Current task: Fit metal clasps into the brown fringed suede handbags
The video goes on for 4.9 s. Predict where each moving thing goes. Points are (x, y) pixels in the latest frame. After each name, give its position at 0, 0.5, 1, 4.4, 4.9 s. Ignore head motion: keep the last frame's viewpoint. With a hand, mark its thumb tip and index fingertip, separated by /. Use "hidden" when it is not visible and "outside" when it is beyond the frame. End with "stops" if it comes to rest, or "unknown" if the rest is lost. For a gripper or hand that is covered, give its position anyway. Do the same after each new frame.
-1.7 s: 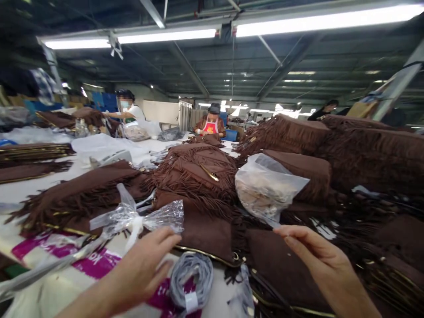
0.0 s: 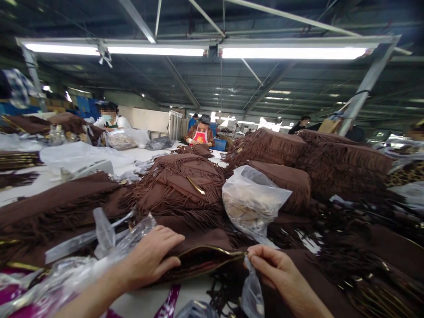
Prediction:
brown fringed suede handbag: (195, 250) (189, 256) (190, 256) (181, 265) (166, 269)
small metal clasp: hidden hidden hidden (268, 280) (269, 271)
left hand: (177, 257)/(184, 244) (156, 235)/(162, 232) (153, 293)/(152, 285) (262, 286)/(261, 302) (274, 307)/(263, 300)
right hand: (249, 256)/(249, 264) (259, 257)/(257, 264) (257, 269)/(258, 270) unknown

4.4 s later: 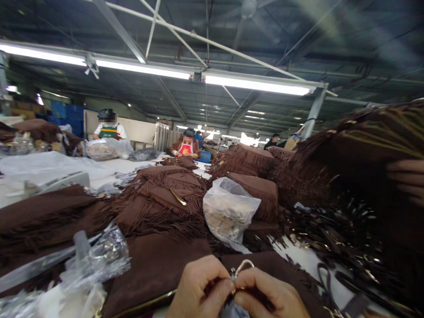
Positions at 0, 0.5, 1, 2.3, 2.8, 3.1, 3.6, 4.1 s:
brown fringed suede handbag: (159, 269) (147, 268) (176, 269) (176, 260) (177, 262) (179, 263) (182, 264) (184, 265)
small metal clasp: (234, 276) (230, 264) (183, 296) (144, 272) (143, 274) (151, 265) (154, 268) (154, 266)
left hand: (229, 282)/(228, 298) (230, 289)/(223, 286) (152, 253)/(154, 260) (147, 255)/(152, 247) (144, 259)/(163, 242) (143, 275)/(154, 264) (145, 275)/(153, 269) (151, 267)/(150, 271)

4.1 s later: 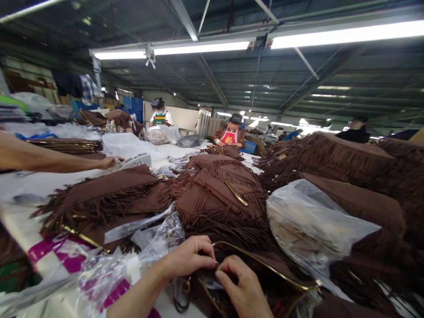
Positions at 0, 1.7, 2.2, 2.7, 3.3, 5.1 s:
brown fringed suede handbag: (255, 281) (247, 261) (242, 260) (244, 263) (244, 264) (242, 275)
small metal clasp: (217, 266) (229, 267) (228, 266) (228, 271) (226, 271) hidden
left hand: (215, 266)/(214, 270) (231, 275)/(226, 271) (226, 267)/(231, 269) (223, 283)/(233, 261) (223, 283)/(231, 264) (209, 305)/(240, 307)

